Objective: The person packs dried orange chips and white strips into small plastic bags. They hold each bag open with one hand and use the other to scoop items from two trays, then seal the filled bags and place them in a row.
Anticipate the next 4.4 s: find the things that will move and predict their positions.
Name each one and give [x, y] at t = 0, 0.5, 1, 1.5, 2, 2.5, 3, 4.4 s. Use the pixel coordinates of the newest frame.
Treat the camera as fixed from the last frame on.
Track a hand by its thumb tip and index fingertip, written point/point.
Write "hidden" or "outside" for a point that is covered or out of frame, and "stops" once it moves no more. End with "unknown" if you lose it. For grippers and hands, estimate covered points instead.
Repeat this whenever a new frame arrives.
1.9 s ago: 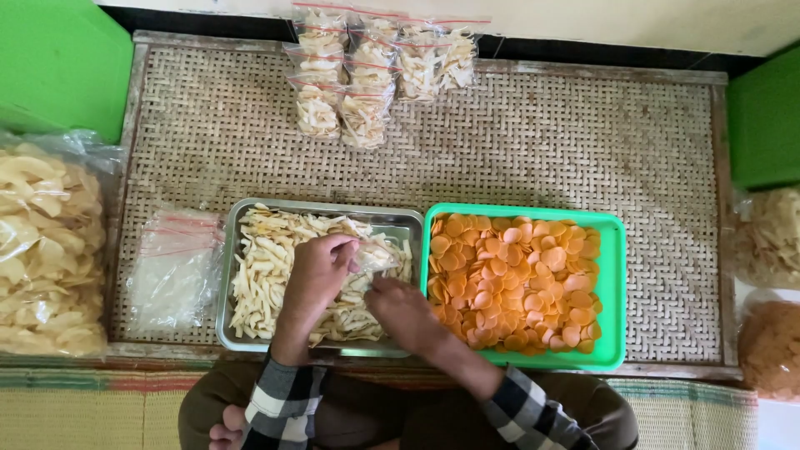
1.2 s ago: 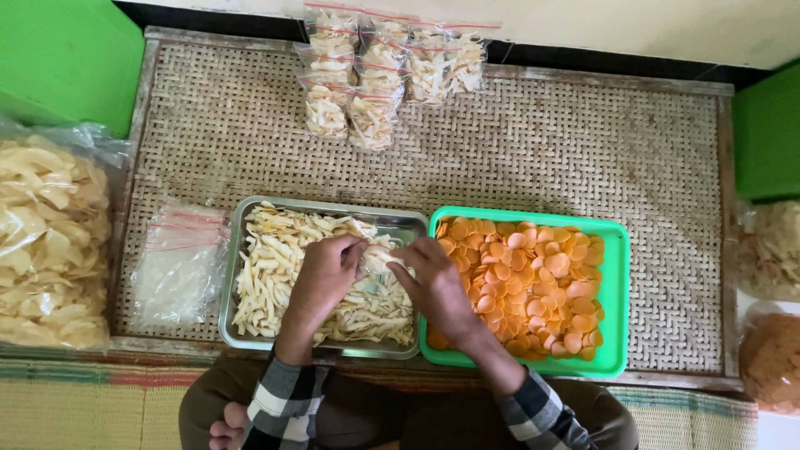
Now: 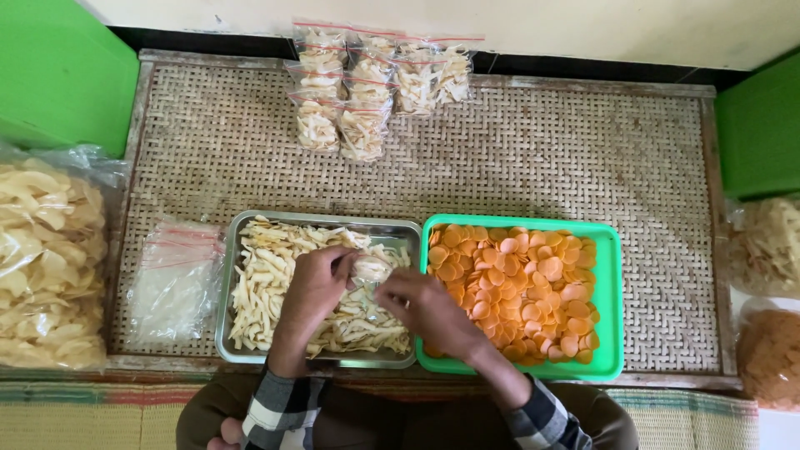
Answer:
right hand: [378, 301]/[375, 305] [375, 270]/[373, 254] [401, 314]/[401, 301] [389, 297]/[389, 300] [385, 308]/[382, 303] [381, 273]/[380, 266] [404, 265]/[403, 258] [398, 291]/[393, 293]

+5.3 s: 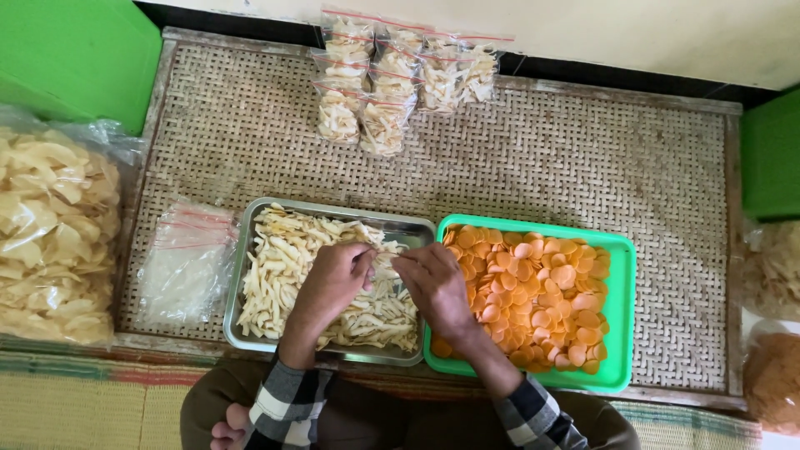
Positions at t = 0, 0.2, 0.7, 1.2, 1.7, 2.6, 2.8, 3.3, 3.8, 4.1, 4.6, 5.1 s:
right hand: [397, 266]/[395, 263] [404, 258]/[401, 254] [407, 308]/[408, 306] [391, 297]/[386, 295] [407, 277]/[400, 270] [406, 317]/[406, 314] [392, 302]/[391, 297] [388, 325]/[391, 324] [396, 271]/[397, 260] [396, 270]/[395, 261] [423, 311]/[419, 308] [369, 312]/[371, 305]

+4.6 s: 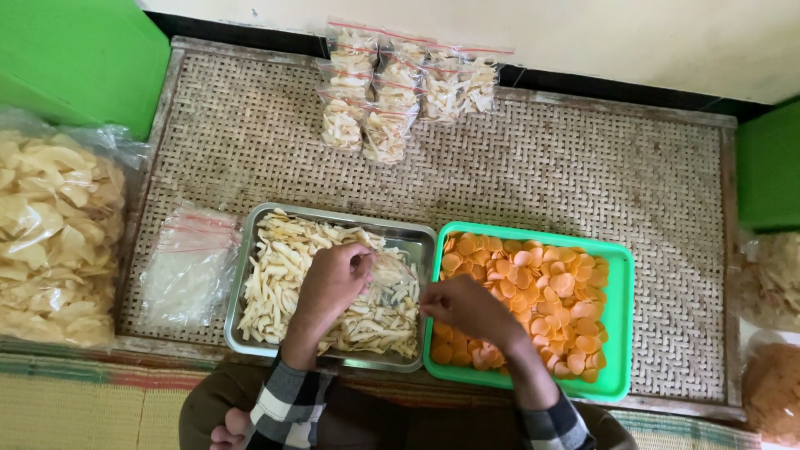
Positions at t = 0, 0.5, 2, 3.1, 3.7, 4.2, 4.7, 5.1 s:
right hand: [424, 314]/[420, 311] [370, 315]/[372, 308] [395, 326]/[398, 316] [377, 316]/[389, 298] [383, 310]/[388, 308] [403, 269]/[403, 263] [415, 306]/[409, 302] [383, 306]/[383, 295]

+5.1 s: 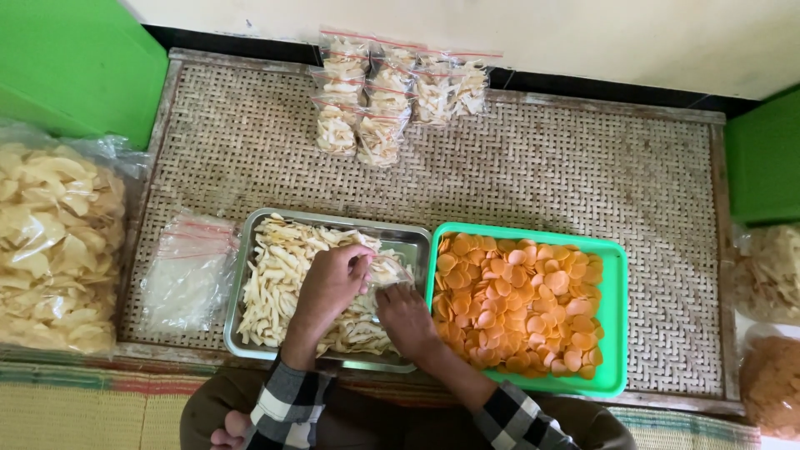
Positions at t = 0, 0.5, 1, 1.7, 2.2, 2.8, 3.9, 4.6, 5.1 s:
right hand: [381, 310]/[381, 300] [388, 307]/[389, 308] [400, 297]/[401, 295] [414, 262]/[408, 256] [373, 320]/[366, 300] [372, 307]/[371, 300] [388, 322]/[385, 314] [401, 276]/[396, 273] [391, 322]/[392, 315]

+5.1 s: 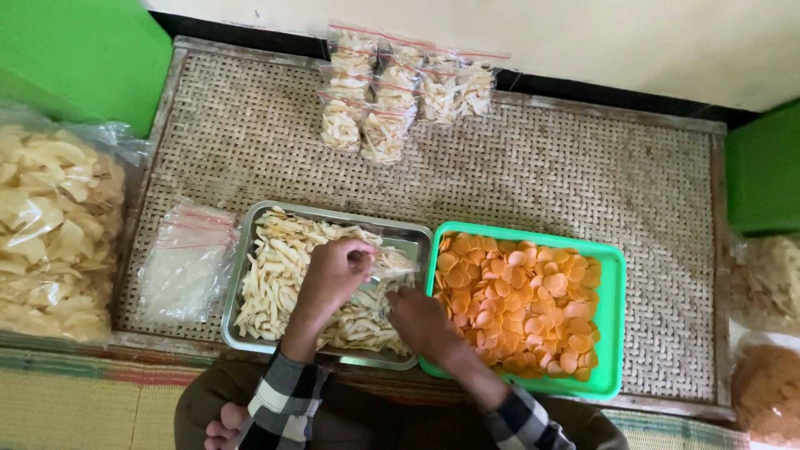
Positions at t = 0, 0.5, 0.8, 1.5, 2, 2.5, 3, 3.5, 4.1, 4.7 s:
right hand: [391, 319]/[391, 312] [370, 306]/[370, 300] [387, 327]/[392, 328] [402, 268]/[403, 265] [405, 282]/[401, 283] [383, 331]/[358, 307] [368, 322]/[366, 316] [402, 317]/[400, 314] [405, 269]/[406, 266] [417, 284]/[407, 275]

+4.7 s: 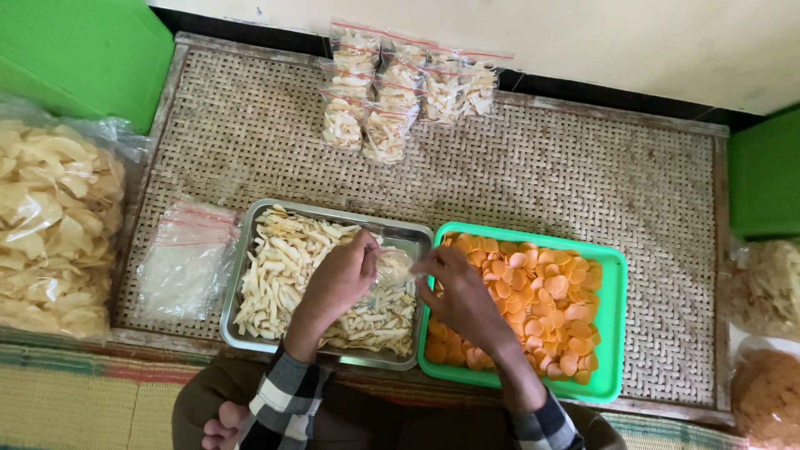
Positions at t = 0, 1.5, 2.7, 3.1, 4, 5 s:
right hand: [420, 283]/[410, 274] [401, 272]/[404, 268] [378, 330]/[363, 305] [381, 321]/[382, 322] [407, 291]/[416, 281] [381, 319]/[389, 320]

